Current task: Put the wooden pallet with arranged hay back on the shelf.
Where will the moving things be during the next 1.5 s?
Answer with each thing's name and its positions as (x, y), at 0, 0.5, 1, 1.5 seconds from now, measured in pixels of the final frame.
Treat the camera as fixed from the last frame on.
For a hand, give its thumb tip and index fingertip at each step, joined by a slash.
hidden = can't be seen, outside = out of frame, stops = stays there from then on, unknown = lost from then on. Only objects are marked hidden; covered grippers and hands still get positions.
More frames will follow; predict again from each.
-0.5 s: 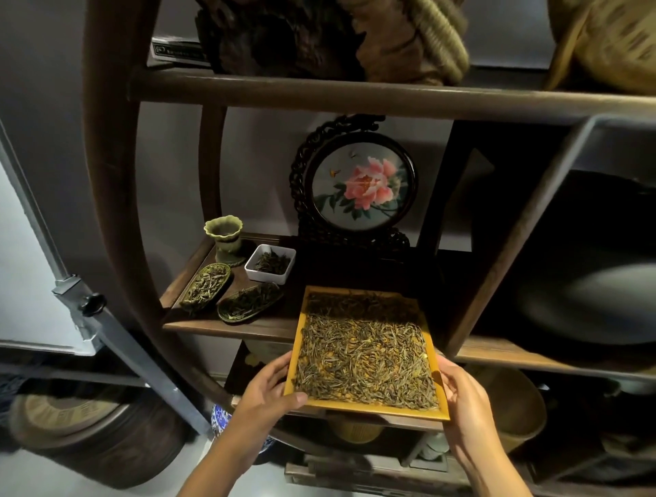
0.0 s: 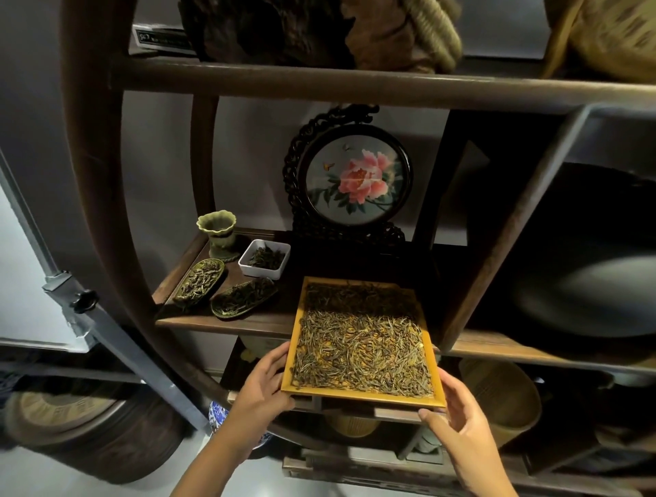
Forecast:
square wooden tray of dried hay-like leaves: (362, 337) (360, 326) (356, 300) (356, 294)
left hand: (304, 401)/(295, 348) (302, 386)/(291, 356) (302, 346)/(290, 335) (301, 341)/(288, 338)
right hand: (417, 421)/(427, 375) (410, 396)/(422, 362) (399, 358)/(419, 339) (403, 357)/(423, 340)

